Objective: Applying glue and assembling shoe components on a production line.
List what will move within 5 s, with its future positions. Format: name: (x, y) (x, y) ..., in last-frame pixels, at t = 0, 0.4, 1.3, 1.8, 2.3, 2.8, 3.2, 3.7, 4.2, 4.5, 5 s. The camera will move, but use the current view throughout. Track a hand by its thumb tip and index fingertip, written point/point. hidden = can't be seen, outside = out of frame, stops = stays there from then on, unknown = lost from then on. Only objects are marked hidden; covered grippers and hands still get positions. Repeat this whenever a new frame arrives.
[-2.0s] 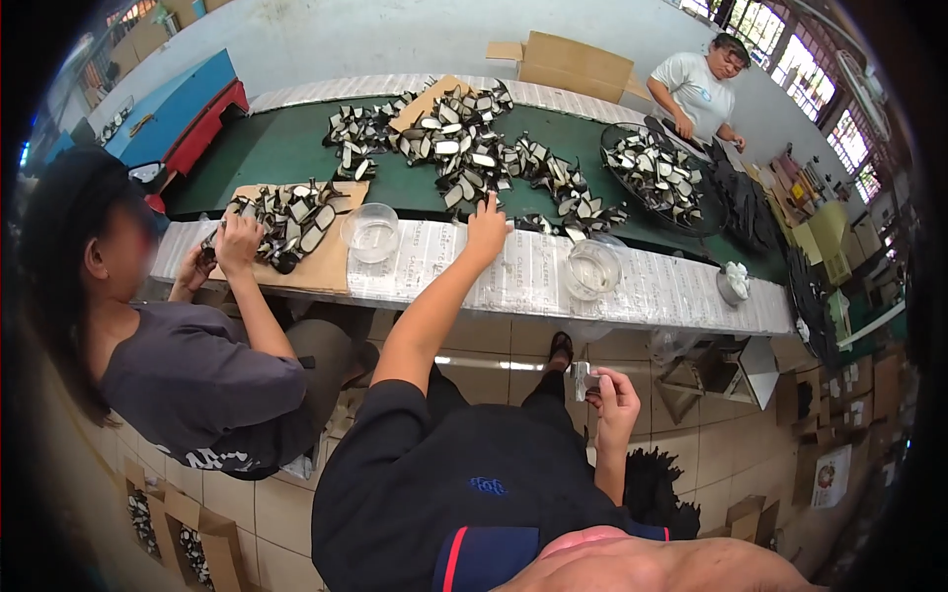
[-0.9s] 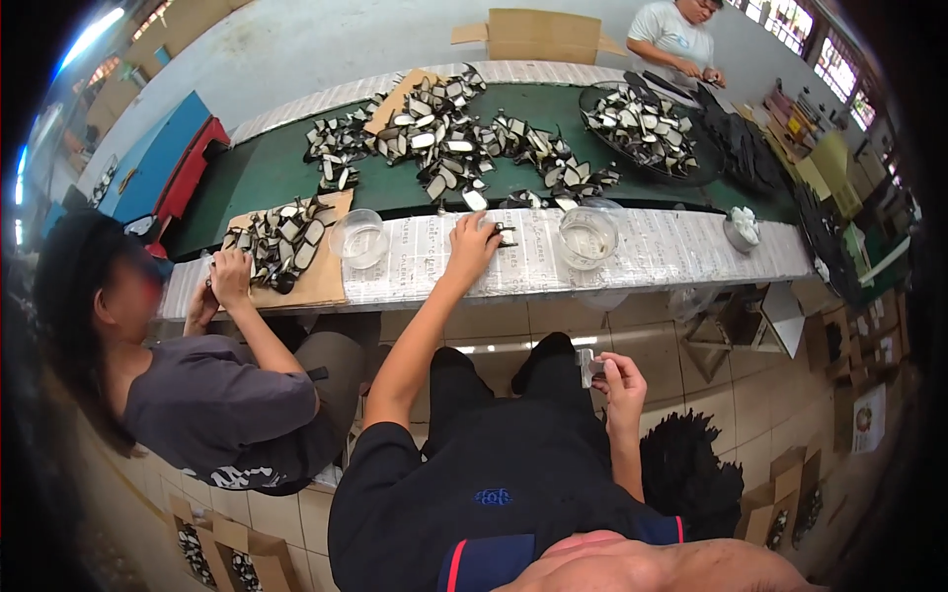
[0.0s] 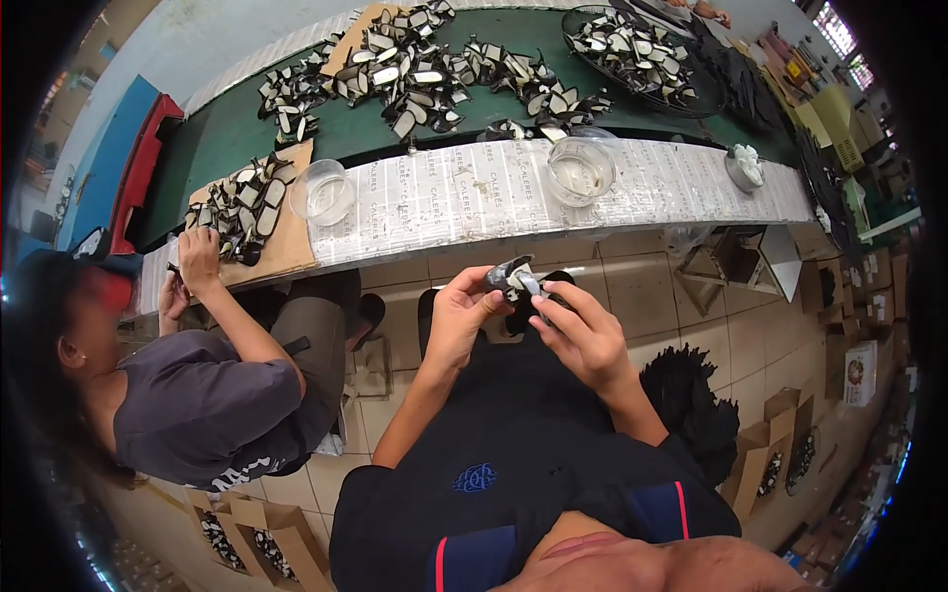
metal clip glue applicator with white pad: (535, 292) (535, 301) (536, 295) (564, 275) (533, 292) (568, 288) (535, 294) (581, 290) (610, 296) (626, 269) (650, 181)
black and white shoe heel piece: (510, 275) (512, 284) (517, 293) (519, 294) (512, 299) (517, 298) (513, 297) (458, 236) outside hidden hidden
left hand: (503, 291)/(501, 271) (510, 303)/(507, 279) (512, 306)/(511, 287) (505, 304)/(506, 291) (499, 300)/(506, 293) (496, 300)/(504, 295) (502, 301)/(509, 291) (450, 251)/(432, 233) (594, 55)/(563, 11) (510, 331)/(509, 329) (537, 343)/(534, 357)
right hand: (540, 318)/(542, 298) (545, 329)/(551, 306) (547, 315)/(547, 293) (574, 296)/(578, 277) (545, 322)/(548, 298) (574, 305)/(582, 284) (542, 318)/(545, 297) (598, 299)/(596, 282) (624, 300)/(623, 289) (639, 271)/(637, 262) (670, 183)/(662, 178)

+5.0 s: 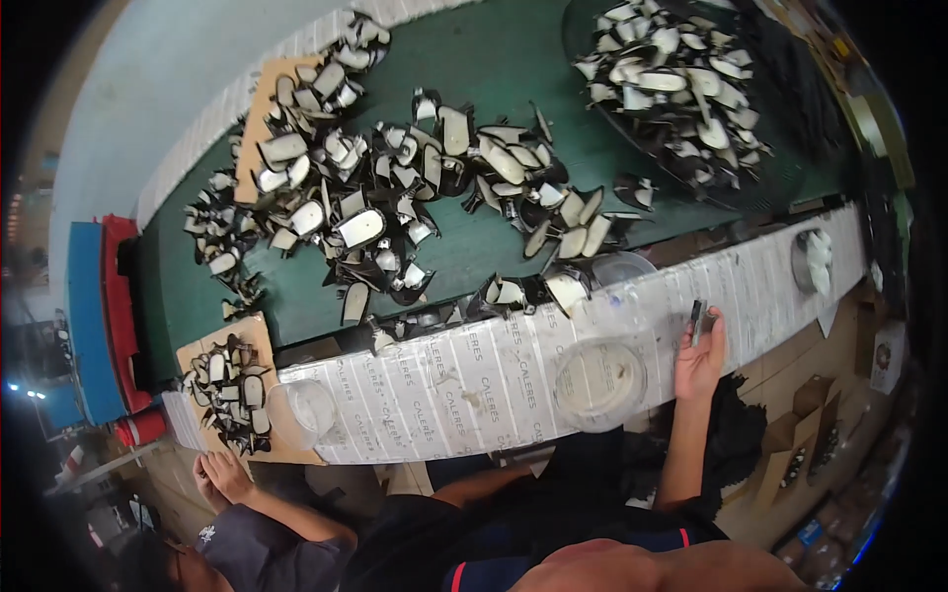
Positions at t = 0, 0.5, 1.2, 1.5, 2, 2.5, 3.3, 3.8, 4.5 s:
metal clip glue applicator with white pad: (696, 318) (704, 312) (698, 276) (686, 271) (699, 348) (641, 470) (618, 480) (567, 533) (557, 533)
black and white shoe heel piece: (384, 336) (384, 336) (359, 312) (349, 302) (433, 400) (476, 414) (527, 495) (552, 508) (547, 521)
left hand: (561, 414)/(559, 424) (575, 443)/(567, 449) (397, 322)/(388, 326) (367, 286)/(353, 287) (434, 368)/(425, 357) (446, 392)/(447, 376) (507, 482)/(516, 454) (538, 502)/(547, 483) (538, 515)/(546, 492)
right hand: (722, 327)/(713, 312) (719, 313)/(709, 297) (718, 283)/(706, 267) (710, 278)/(701, 263) (716, 365)/(712, 347) (658, 478)/(655, 465) (634, 488)/(632, 472) (566, 547)/(572, 548) (562, 543)/(568, 540)

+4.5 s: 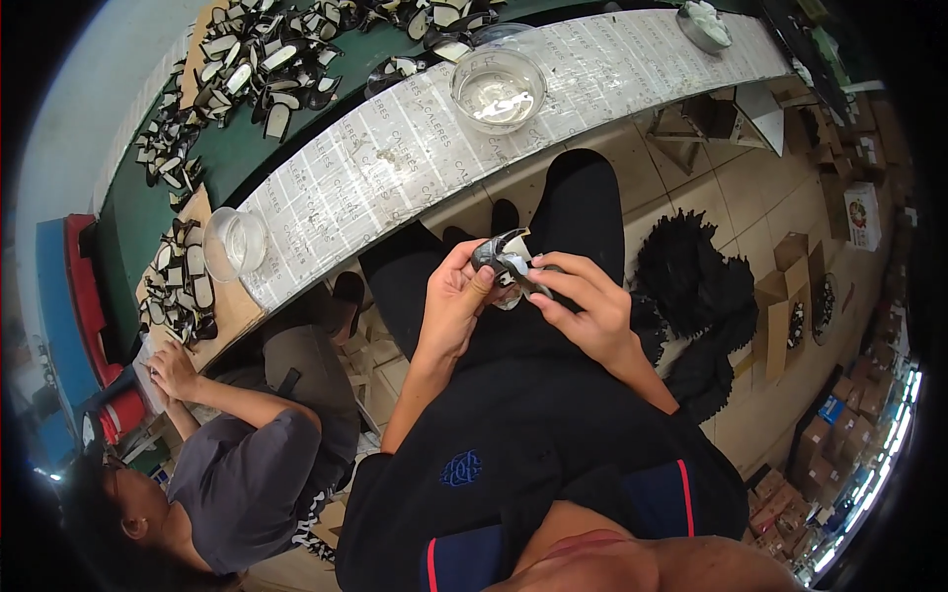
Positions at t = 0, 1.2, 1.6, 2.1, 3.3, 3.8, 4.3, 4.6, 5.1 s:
metal clip glue applicator with white pad: (521, 272) (553, 234) (545, 261) (546, 253) (594, 227) (564, 233) (573, 229) stops
black and white shoe heel piece: (501, 256) (507, 252) (502, 251) (504, 251) (496, 249) (64, 302) hidden hidden hidden
left hand: (490, 262)/(495, 242) (500, 265)/(504, 244) (488, 259)/(504, 243) (487, 257)/(503, 241) (481, 256)/(498, 239) (107, 338)/(79, 320) unknown
right hand: (538, 297)/(538, 273) (566, 263)/(568, 241) (561, 278)/(563, 254) (558, 278)/(561, 256) (602, 248)/(609, 226) (584, 232)/(577, 224) (591, 228)/(583, 219) stops

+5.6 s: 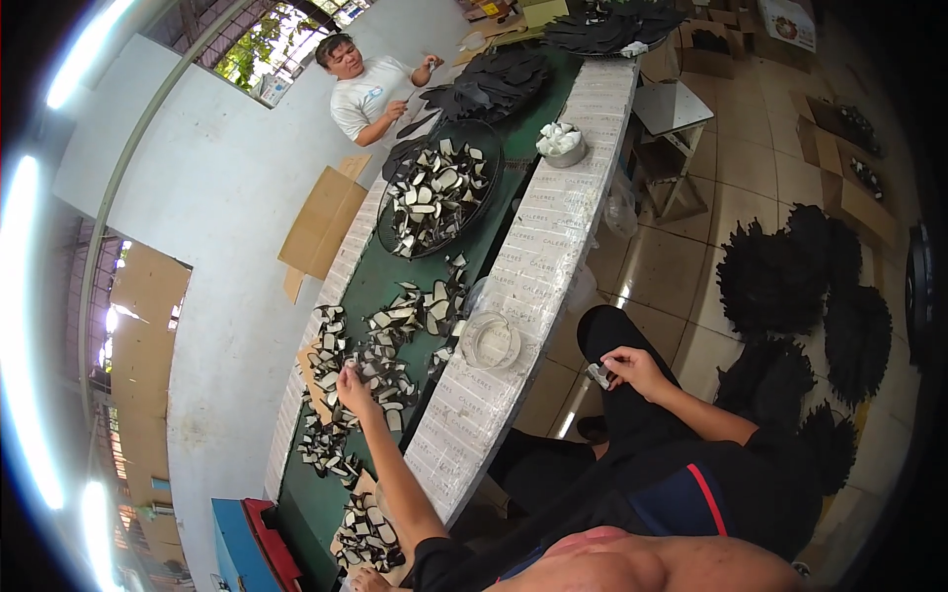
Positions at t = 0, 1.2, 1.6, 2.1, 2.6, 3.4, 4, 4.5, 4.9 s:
metal clip glue applicator with white pad: (600, 374) (495, 391) (484, 419) (479, 424) (488, 409) (487, 406) (534, 376) (509, 251) (564, 396)
black and white shoe heel piece: (353, 364) (487, 412) (488, 418) (480, 422) (480, 419) (495, 420) (482, 434) (509, 439) (505, 462)
left hand: (351, 369)/(350, 367) (479, 426)/(486, 411) (487, 428)/(492, 413) (480, 432)/(485, 416) (477, 427)/(482, 412) (494, 430)/(495, 415) (471, 449)/(479, 430) (503, 452)/(507, 437) (493, 477)/(498, 458)
right hand: (608, 362)/(601, 363) (523, 403)/(504, 394) (508, 430)/(488, 421) (503, 434)/(484, 424) (502, 408)/(490, 396) (505, 416)/(488, 405) (553, 372)/(540, 360) (532, 255)/(522, 244) (578, 388)/(568, 375)

